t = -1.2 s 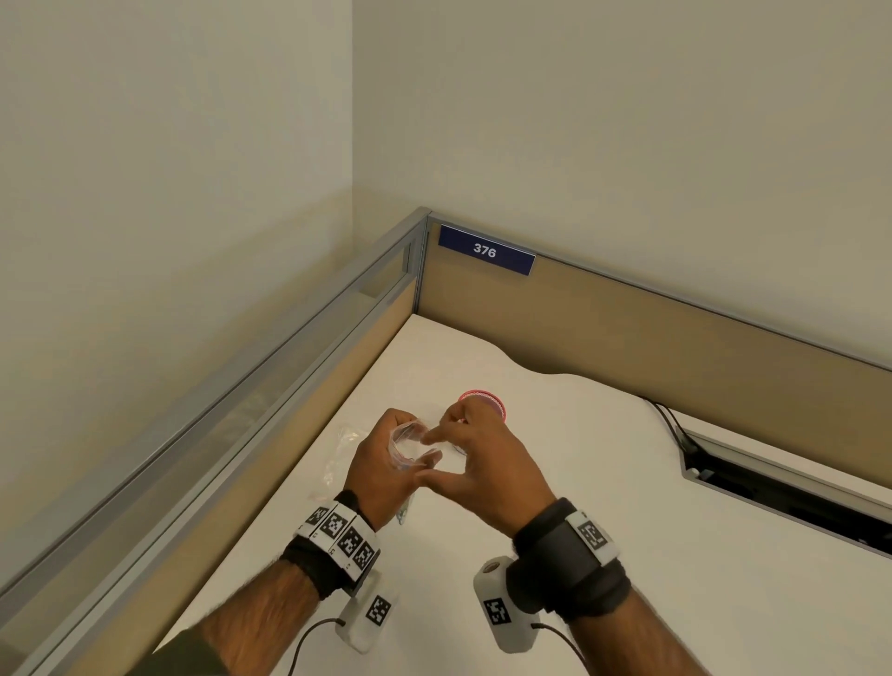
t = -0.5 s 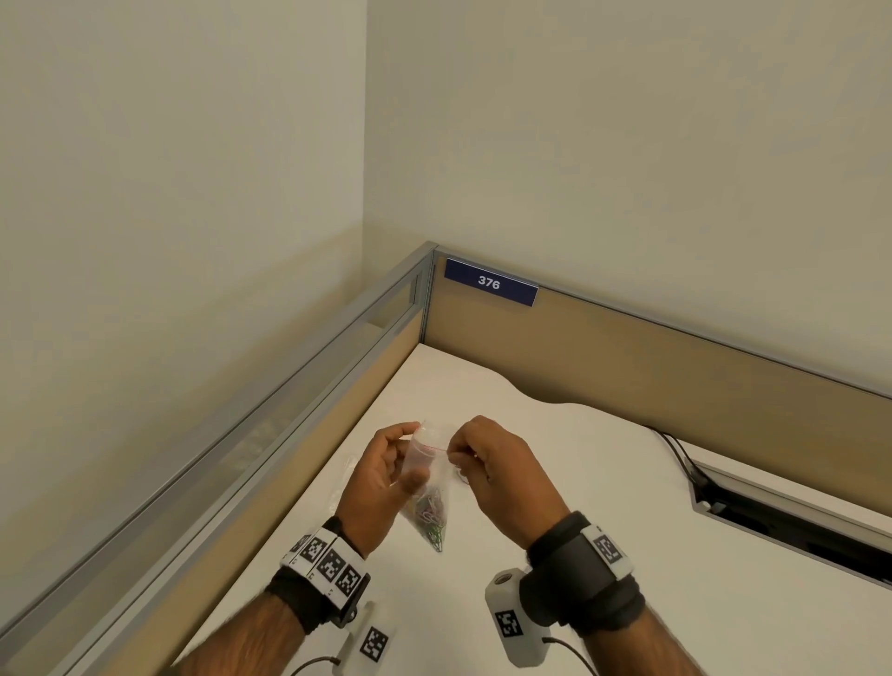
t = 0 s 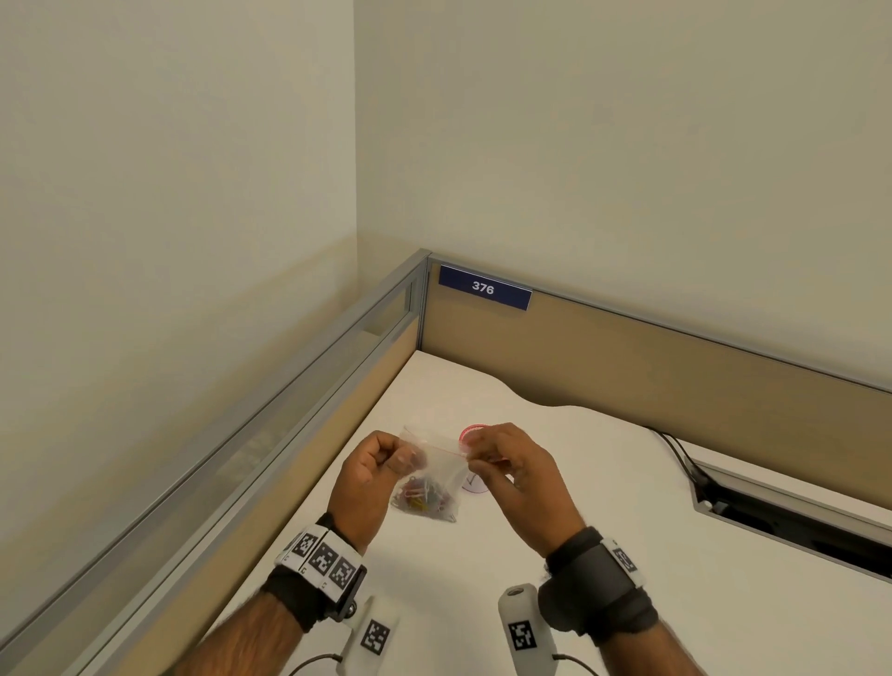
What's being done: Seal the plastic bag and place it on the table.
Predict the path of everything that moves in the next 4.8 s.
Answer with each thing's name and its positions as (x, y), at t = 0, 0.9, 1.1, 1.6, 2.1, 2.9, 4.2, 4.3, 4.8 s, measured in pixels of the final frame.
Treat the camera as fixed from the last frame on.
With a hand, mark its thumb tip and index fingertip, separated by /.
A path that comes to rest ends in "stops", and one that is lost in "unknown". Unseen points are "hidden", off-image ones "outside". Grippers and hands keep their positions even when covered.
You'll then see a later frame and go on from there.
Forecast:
small clear zip bag of colorful paper clips: (429, 479) (423, 473) (425, 476) (407, 490) (409, 500) (416, 487) (422, 508) (421, 504) (427, 497)
left hand: (410, 450)/(411, 456) (388, 445)/(389, 440) (385, 445)/(386, 444) (401, 458)/(403, 459) (398, 461)/(401, 461) (387, 445)/(390, 450) (432, 478)/(429, 480) (429, 478)/(426, 479) (408, 474)/(406, 471)
right hand: (474, 463)/(470, 461) (457, 452)/(454, 457) (455, 454)/(452, 459) (417, 460)/(426, 433) (405, 461)/(413, 458) (446, 462)/(455, 468) (446, 469)/(446, 475) (447, 471)/(447, 476) (461, 469)/(464, 472)

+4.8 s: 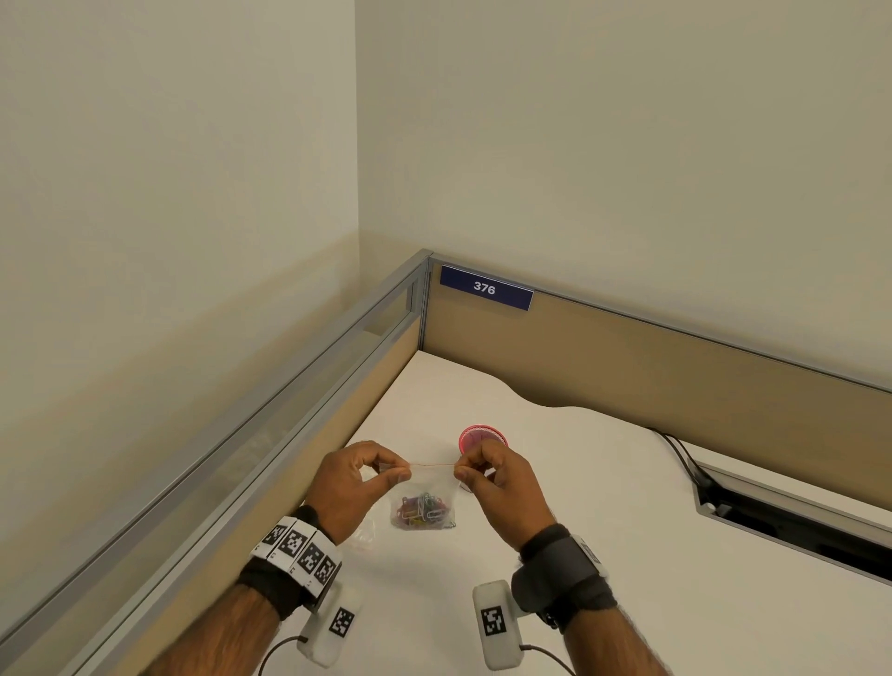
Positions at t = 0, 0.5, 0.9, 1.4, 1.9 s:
left hand: (406, 474)/(404, 472) (399, 460)/(416, 462) (406, 477)/(416, 488) (425, 484)/(428, 480) (421, 488)/(416, 462)
right hand: (459, 470)/(462, 473) (474, 475)/(463, 496) (453, 491)/(449, 484) (454, 468)/(452, 455) (444, 512)/(449, 494)

